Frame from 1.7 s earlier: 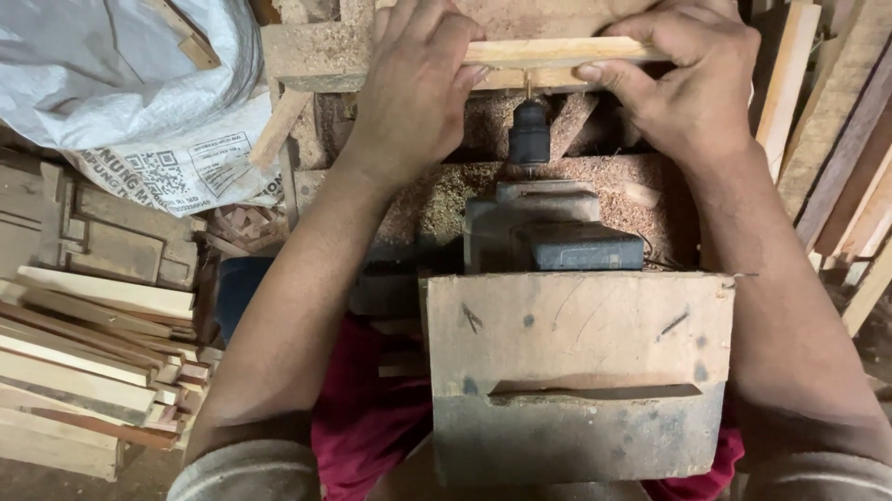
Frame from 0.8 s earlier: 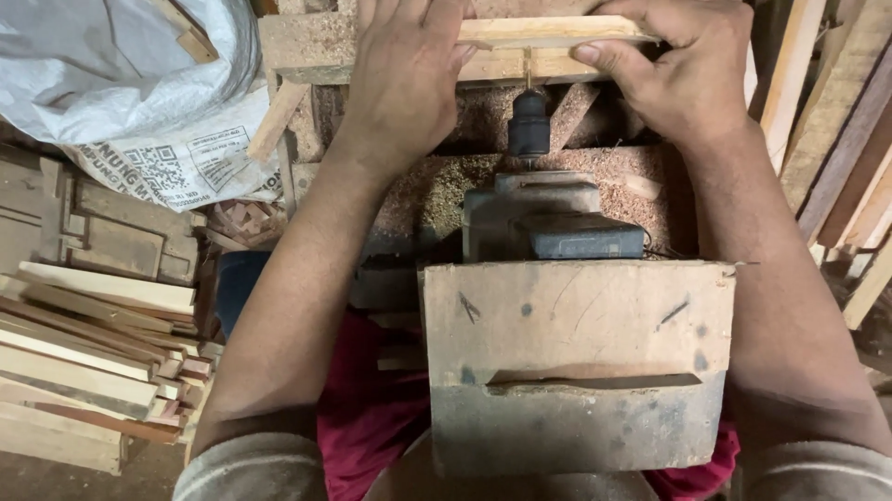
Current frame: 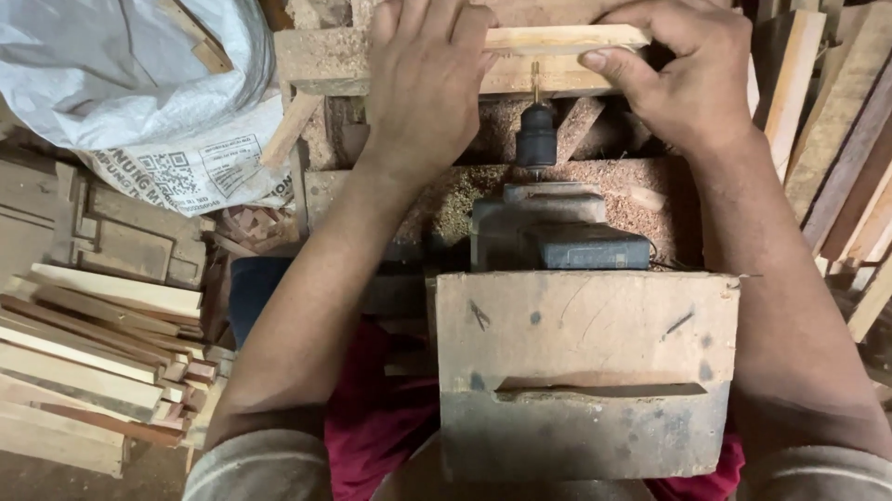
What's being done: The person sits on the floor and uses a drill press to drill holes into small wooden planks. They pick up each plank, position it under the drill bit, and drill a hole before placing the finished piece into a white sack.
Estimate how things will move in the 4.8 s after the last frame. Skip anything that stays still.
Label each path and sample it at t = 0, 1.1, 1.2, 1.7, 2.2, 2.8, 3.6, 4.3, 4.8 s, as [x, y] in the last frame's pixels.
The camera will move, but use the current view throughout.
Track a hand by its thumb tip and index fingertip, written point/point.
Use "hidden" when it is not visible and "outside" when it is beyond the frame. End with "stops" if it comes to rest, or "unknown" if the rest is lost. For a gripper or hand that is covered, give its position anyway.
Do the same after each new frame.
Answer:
pale yellow wooden plank: [519, 39] [493, 40] [490, 42] [484, 48] [485, 55] [454, 43] [456, 61] [438, 27] [215, 83]
left hand: [498, 55]/[485, 32] [446, 64]/[475, 27] [498, 54]/[493, 25] [492, 58]/[489, 30] [490, 62]/[488, 37] [471, 42]/[494, 15] [466, 54]/[497, 32] [401, 48]/[373, 19] [212, 143]/[212, 128]
right hand: [580, 52]/[598, 32] [577, 49]/[590, 28] [575, 51]/[588, 30] [574, 55]/[586, 33] [572, 65]/[585, 38] [565, 48]/[568, 14] [569, 52]/[571, 35] [569, 22]/outside [641, 44]/outside

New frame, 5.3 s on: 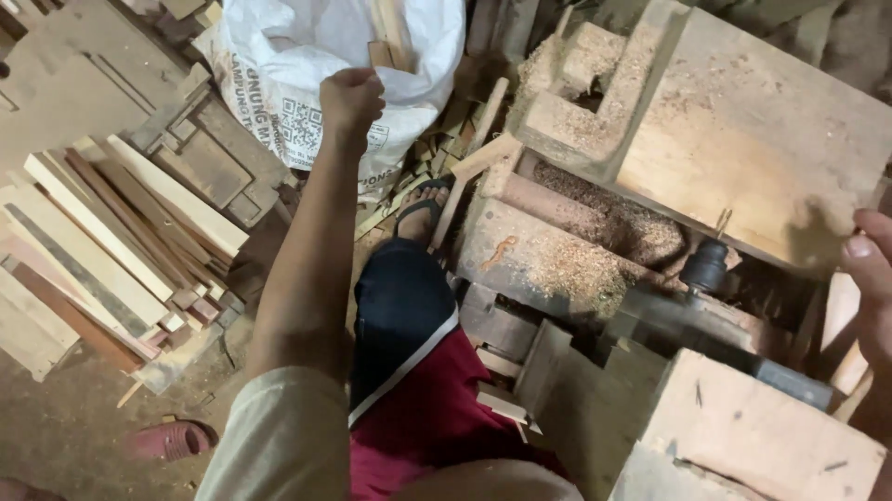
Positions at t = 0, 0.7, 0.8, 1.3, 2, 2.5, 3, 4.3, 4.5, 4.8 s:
short orange-streaked wooden plank: [883, 317] [883, 317] [883, 317] [883, 317] outside [769, 185] [769, 199] [772, 211] stops
left hand: [376, 85]/[376, 76] [503, 100]/[501, 101] [558, 108]/[557, 112] [852, 265]/[857, 258] outside [732, 177]/[743, 155] [725, 186]/[749, 176] [727, 196]/[748, 183] [726, 197]/[749, 184] [724, 196]/[753, 178]
right hand: [857, 247]/[860, 218] outside outside [836, 367]/outside outside [826, 235]/[845, 218] [762, 213]/[805, 202] [777, 225]/[810, 209] stops

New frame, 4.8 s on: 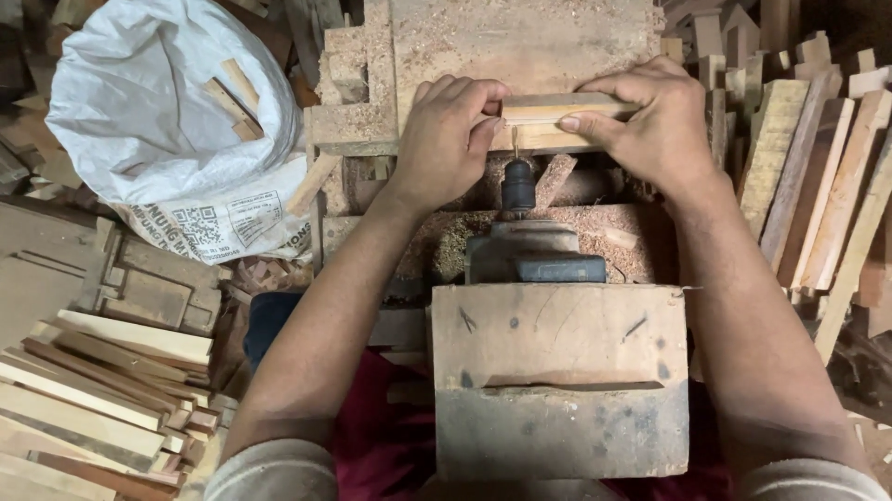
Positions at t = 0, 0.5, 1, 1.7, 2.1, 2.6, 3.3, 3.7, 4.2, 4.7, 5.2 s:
short orange-streaked wooden plank: [571, 107] [577, 105] [578, 106] [574, 110] [574, 113] [573, 117] [573, 123] [574, 125] [567, 106] [553, 114] [556, 117]
left hand: [496, 124]/[506, 98] [496, 121]/[508, 87] [497, 119]/[508, 86] [504, 126]/[507, 103] [498, 126]/[507, 109] [494, 127]/[506, 107] [496, 130]/[506, 112] [494, 136]/[507, 118] [489, 121]/[500, 107] [477, 127]/[491, 106] [476, 131]/[491, 110]
right hand: [565, 123]/[578, 91] [585, 113]/[582, 64] [585, 109]/[585, 64] [567, 123]/[581, 93] [567, 124]/[581, 96] [566, 124]/[580, 99] [567, 125]/[581, 102] [563, 132]/[579, 107] [558, 118]/[572, 98] [544, 127]/[559, 98] [560, 126]/[575, 104]

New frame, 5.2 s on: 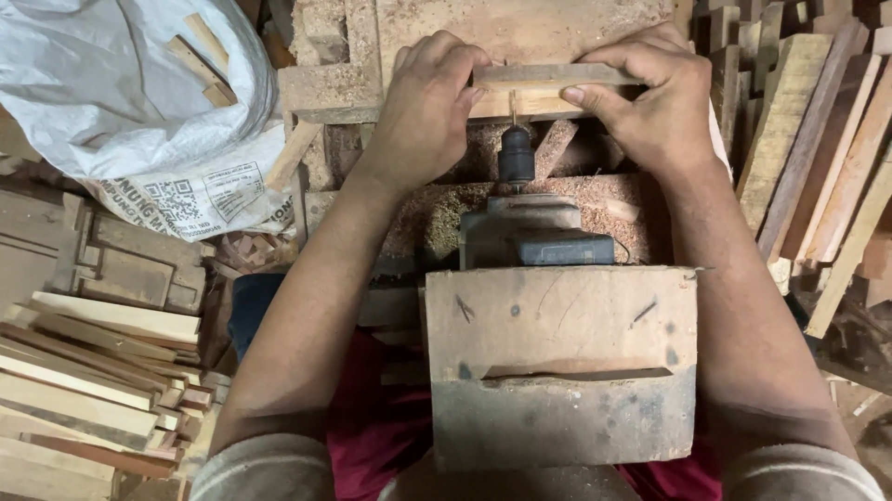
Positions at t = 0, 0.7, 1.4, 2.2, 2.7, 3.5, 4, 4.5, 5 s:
short orange-streaked wooden plank: [557, 77] [559, 82] [537, 71] [512, 61] [511, 74] [487, 70] [482, 77] [480, 81] [456, 71]
left hand: [471, 94]/[487, 69] [467, 100]/[487, 76] [457, 86]/[465, 68] [469, 78]/[476, 57] [466, 83]/[469, 76] [489, 75]/[484, 63] [482, 82]/[476, 70] [479, 86]/[477, 74] [467, 81]/[477, 56]
right hand: [563, 88]/[581, 62] [561, 95]/[577, 68] [562, 83]/[581, 57] [542, 82]/[557, 51] [539, 89]/[551, 58] [540, 84]/[548, 54] [537, 87]/[544, 58] [539, 94]/[545, 64] [537, 79]/[541, 49]

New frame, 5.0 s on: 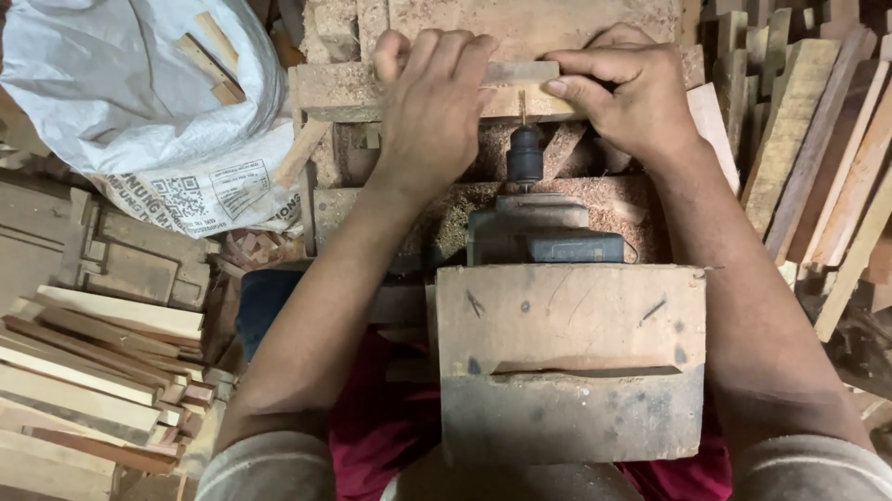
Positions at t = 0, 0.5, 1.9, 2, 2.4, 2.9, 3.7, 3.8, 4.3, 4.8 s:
short orange-streaked wooden plank: [467, 72] [463, 80] [211, 68] [166, 54] hidden hidden hidden hidden hidden hidden
long greenish pale wooden plank: hidden hidden hidden hidden hidden outside outside outside outside [617, 30]
left hand: [478, 82]/[489, 58] [493, 79]/[488, 73] [214, 73]/[216, 73] [183, 69]/[181, 70] [167, 57]/[173, 45] [398, 61]/[395, 57] [434, 76]/[431, 77] [435, 79]/[434, 79] [444, 75]/[442, 67] [427, 71]/[445, 57]
right hand: [547, 82]/[552, 52] [540, 87]/[547, 62] [586, 40]/[590, 15] [587, 43]/[590, 17] [586, 49]/[588, 25] [733, 135]/[740, 119] [881, 198]/outside [879, 198]/outside outside [661, 65]/[666, 7]

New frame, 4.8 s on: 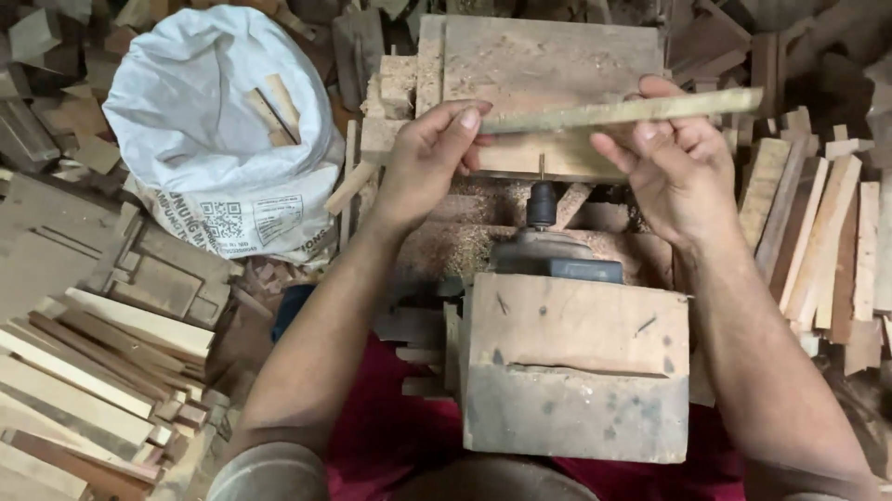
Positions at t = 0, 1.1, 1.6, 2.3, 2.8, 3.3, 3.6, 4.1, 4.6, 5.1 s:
long greenish pale wooden plank: [613, 113] [594, 143] [569, 145] [569, 153] [569, 155] [569, 166] [553, 150] [551, 150] [551, 151] [535, 142]
left hand: [475, 123]/[486, 116] [521, 146]/[524, 123] [516, 147]/[517, 132] [514, 153]/[515, 143] [513, 156]/[516, 145] [504, 167]/[523, 148] [515, 144]/[511, 135] [514, 151]/[511, 136] [507, 152]/[511, 141] [522, 146]/[518, 128]
right hand: [644, 135]/[647, 97] [572, 159]/[572, 119] [605, 157]/[632, 138] [604, 161]/[631, 147] [603, 164]/[630, 147] [607, 171]/[629, 150] [591, 152]/[612, 134] [581, 158]/[608, 142] [583, 162]/[610, 144] [573, 158]/[598, 127]

